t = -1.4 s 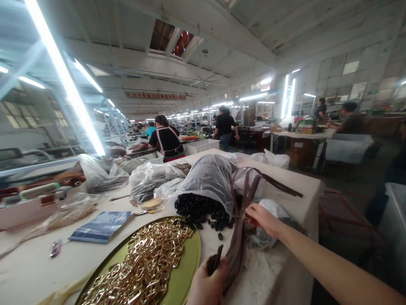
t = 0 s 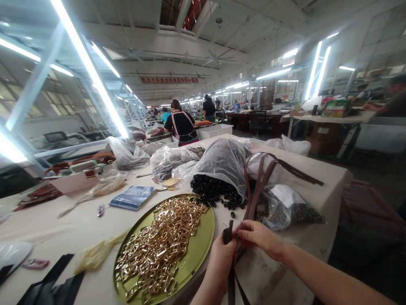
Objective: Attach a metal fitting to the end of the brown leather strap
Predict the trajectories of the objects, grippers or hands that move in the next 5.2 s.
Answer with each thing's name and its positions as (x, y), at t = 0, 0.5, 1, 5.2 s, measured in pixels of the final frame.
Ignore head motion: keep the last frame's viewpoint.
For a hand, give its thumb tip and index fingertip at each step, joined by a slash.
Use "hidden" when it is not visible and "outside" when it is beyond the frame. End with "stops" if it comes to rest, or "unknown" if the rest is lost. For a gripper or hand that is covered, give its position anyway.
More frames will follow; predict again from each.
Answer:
brown leather strap: (227, 236) (225, 238) (227, 244) outside
left hand: (239, 234)/(236, 235) (238, 239)/(234, 231) (244, 243)/(237, 237) (217, 297)/(217, 294)
right hand: (239, 232)/(237, 233) (245, 233)/(242, 227) (246, 243)/(247, 237) (242, 231)/(242, 233)

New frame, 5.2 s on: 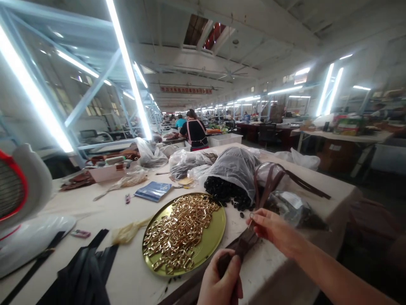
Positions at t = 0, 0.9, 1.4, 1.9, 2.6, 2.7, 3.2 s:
brown leather strap: (225, 263) (228, 301) outside outside outside outside outside
small metal fitting: (249, 222) (238, 286) outside outside (211, 303) outside outside
left hand: (237, 252)/(234, 259) (236, 296)/(240, 294) outside outside/(214, 292) outside/(196, 302) outside outside
right hand: (254, 217)/(253, 221) (257, 292)/(247, 275) outside outside (210, 295)/(214, 289) (211, 302)/(211, 285) outside

